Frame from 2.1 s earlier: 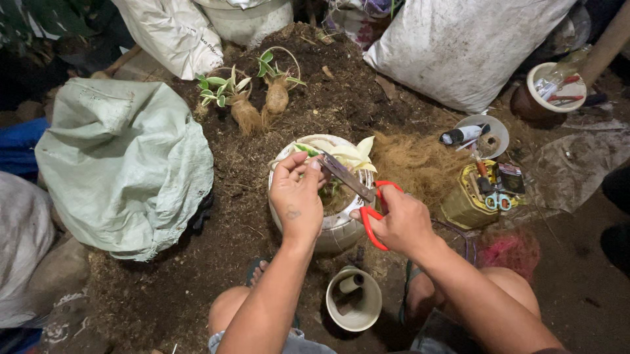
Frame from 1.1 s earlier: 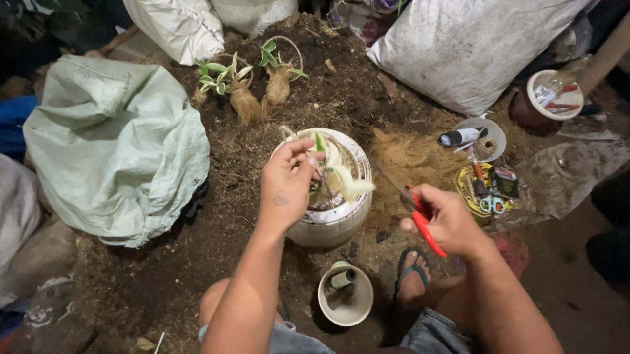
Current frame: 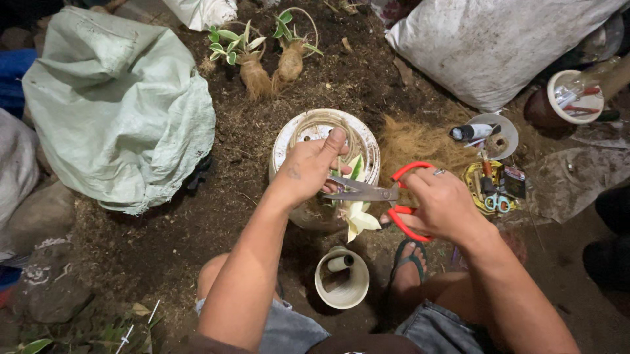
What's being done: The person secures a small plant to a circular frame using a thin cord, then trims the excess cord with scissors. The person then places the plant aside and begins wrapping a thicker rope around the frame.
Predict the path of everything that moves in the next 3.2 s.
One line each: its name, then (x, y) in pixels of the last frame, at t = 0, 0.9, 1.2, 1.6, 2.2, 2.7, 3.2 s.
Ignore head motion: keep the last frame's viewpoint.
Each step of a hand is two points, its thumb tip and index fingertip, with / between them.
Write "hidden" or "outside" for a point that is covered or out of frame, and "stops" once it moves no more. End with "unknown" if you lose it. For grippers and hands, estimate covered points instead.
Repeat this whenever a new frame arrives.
red-handled scissors: (391, 196) (412, 192) (445, 141) (405, 144) (431, 140) (389, 190) (384, 177)
variegated plant in a fiber ball on a hoop: (346, 192) (344, 192) (332, 194) (366, 117) (382, 84) (341, 150) (335, 137)
left hand: (336, 131)/(347, 154) (335, 139)/(344, 152) (340, 170)/(354, 152) (394, 10)/outside (357, 144)/(348, 94) (369, 192)/(361, 175) (368, 182)/(352, 155)
right hand: (389, 218)/(407, 188) (396, 202)/(419, 182) (416, 157)/(426, 147) (388, 160)/(373, 131) (390, 152)/(400, 129) (360, 211)/(366, 193) (360, 194)/(364, 181)

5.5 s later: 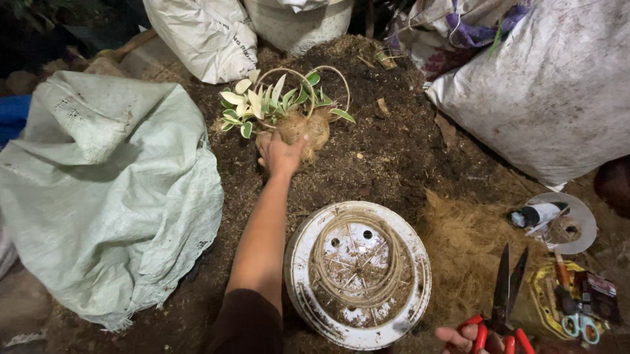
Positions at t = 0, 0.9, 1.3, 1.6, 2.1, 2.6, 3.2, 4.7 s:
red-handled scissors: (499, 323) outside outside outside outside outside stops
variegated plant in a fiber ball on a hoop: (281, 113) (276, 135) stops
twine-wrapped hoop: hidden hidden hidden hidden hidden hidden (349, 243) outside
clump of brown coconut fiber: hidden hidden (457, 260) (457, 260) (457, 260) (457, 260) (457, 260) (470, 241)
left hand: (307, 137)/(274, 128) outside outside outside outside outside outside outside
right hand: outside/(476, 334) outside outside outside outside (430, 329)/(429, 312) (371, 277)/(370, 262) (434, 250)/(443, 215)

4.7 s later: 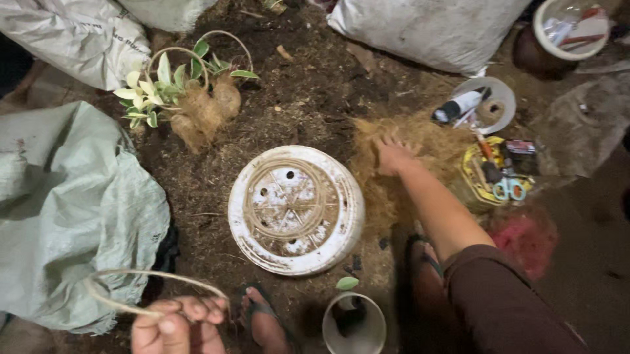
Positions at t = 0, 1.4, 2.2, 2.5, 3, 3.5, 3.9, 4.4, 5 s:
twine-wrapped hoop: (157, 293) (275, 239) (258, 265) (255, 255) (250, 239) (243, 257) (266, 266) (258, 268) (286, 200)
clump of brown coconut fiber: (396, 149) (379, 278) (242, 273) (263, 263) (298, 260) (302, 265) (310, 272) (309, 277) (603, 209)
left hand: (168, 320)/(178, 313) (282, 259)/(261, 208) (230, 267)/(230, 241) (246, 257)/(248, 242) (294, 256)/(300, 247) (291, 258)/(282, 236) (305, 266)/(288, 247) (287, 265)/(288, 243) (315, 204)/(308, 200)
right hand: (374, 170)/(372, 136) (405, 230)/(381, 210) (308, 276)/(280, 242) (326, 253)/(302, 241) (342, 218)/(329, 207) (325, 250)/(320, 227) (328, 252)/(328, 222) (337, 249)/(328, 222) (557, 181)/(569, 155)

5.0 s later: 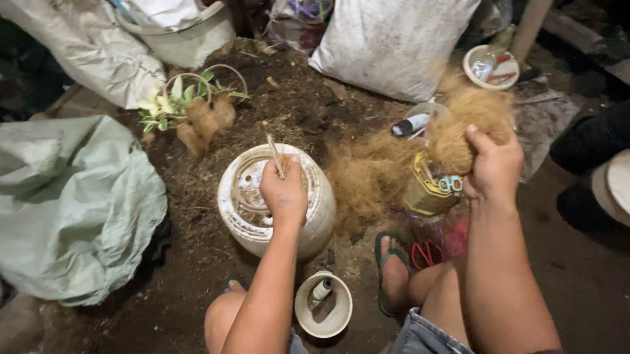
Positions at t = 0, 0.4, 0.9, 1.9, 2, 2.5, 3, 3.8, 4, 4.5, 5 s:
twine-wrapped hoop: (277, 157) (319, 160) hidden hidden hidden hidden hidden hidden hidden (295, 166) (289, 182)
clump of brown coconut fiber: (468, 126) (377, 149) (346, 170) (330, 180) (336, 184) (358, 195) (339, 189) (325, 183) (335, 177) (345, 178) (333, 198)
left hand: (297, 158)/(294, 161) (335, 161)/(301, 144) (344, 191)/(340, 167) (347, 203)/(331, 180) (345, 205)/(336, 188) (356, 216)/(345, 207) (337, 206)/(338, 199) (330, 197)/(330, 185) (337, 197)/(328, 190) (290, 182)/(298, 176) (314, 192)/(317, 190)
right hand: (459, 130)/(465, 114) (388, 153)/(386, 133) (363, 151)/(355, 147) (348, 166)/(341, 163) (355, 161)/(344, 161) (370, 141)/(364, 139) (446, 116)/(446, 112) (326, 184)/(323, 168) (330, 177)/(328, 160) (356, 163)/(342, 145) (326, 179)/(331, 166)

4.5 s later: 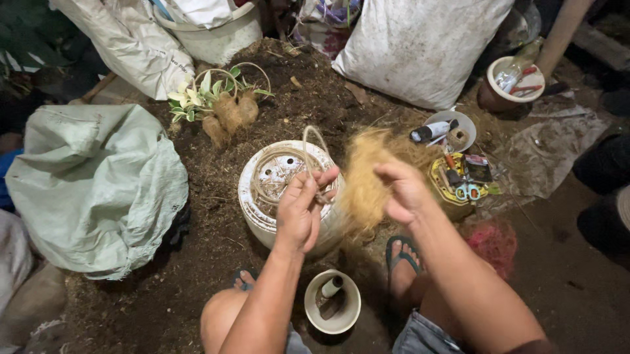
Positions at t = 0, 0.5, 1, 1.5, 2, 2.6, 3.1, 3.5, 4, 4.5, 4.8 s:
twine-wrapped hoop: (318, 164) (310, 179) (301, 188) (303, 201) (302, 209) (315, 193) (324, 184) (344, 182) (349, 181) hidden hidden
clump of brown coconut fiber: (366, 179) (351, 198) (348, 191) (348, 197) (347, 194) (335, 185) (336, 182) (340, 180) (345, 179) (344, 186) (338, 184)
left hand: (312, 179)/(321, 173) (334, 191)/(337, 189) (324, 184)/(326, 181) (328, 188)/(329, 186) (331, 189)/(328, 185) (330, 194)/(326, 188) (340, 200)/(319, 182) (344, 204)/(329, 190) (354, 208)/(346, 190) (338, 209)/(332, 181) (333, 206)/(328, 188)
right hand: (378, 165)/(365, 146) (346, 179)/(352, 167) (337, 199)/(333, 178) (348, 196)/(340, 186) (338, 196)/(332, 187) (338, 193)/(337, 180) (351, 177)/(347, 169) (360, 173)/(351, 168) (357, 175)/(354, 166) (346, 189)/(348, 173) (342, 190)/(344, 177)

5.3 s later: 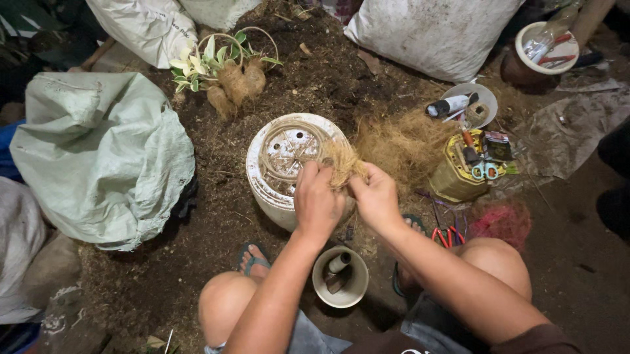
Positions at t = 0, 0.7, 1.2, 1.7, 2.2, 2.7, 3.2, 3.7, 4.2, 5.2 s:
twine-wrapped hoop: hidden (366, 168) (386, 171) (396, 176) (381, 183) (396, 192) (398, 191) (322, 123) (315, 119) (312, 128)
clump of brown coconut fiber: (341, 162) (305, 163) (322, 172) (328, 191) (332, 223) (351, 230) (349, 227) (316, 184) (310, 179) (322, 184)
left hand: (338, 190)/(335, 172) (316, 174)/(313, 159) (325, 175)/(326, 165) (330, 187)/(302, 161) (331, 193)/(324, 201) (347, 199)/(342, 207) (352, 224)/(348, 213) (322, 180)/(314, 170) (319, 179)/(312, 170) (317, 180)/(319, 182)
right hand: (350, 174)/(344, 164) (351, 167)/(341, 160) (337, 174)/(335, 172) (337, 192)/(338, 189) (335, 204)/(330, 201) (363, 154)/(351, 164) (359, 158)/(349, 167) (366, 167)/(362, 165) (330, 185)/(325, 181) (334, 179)/(328, 175)

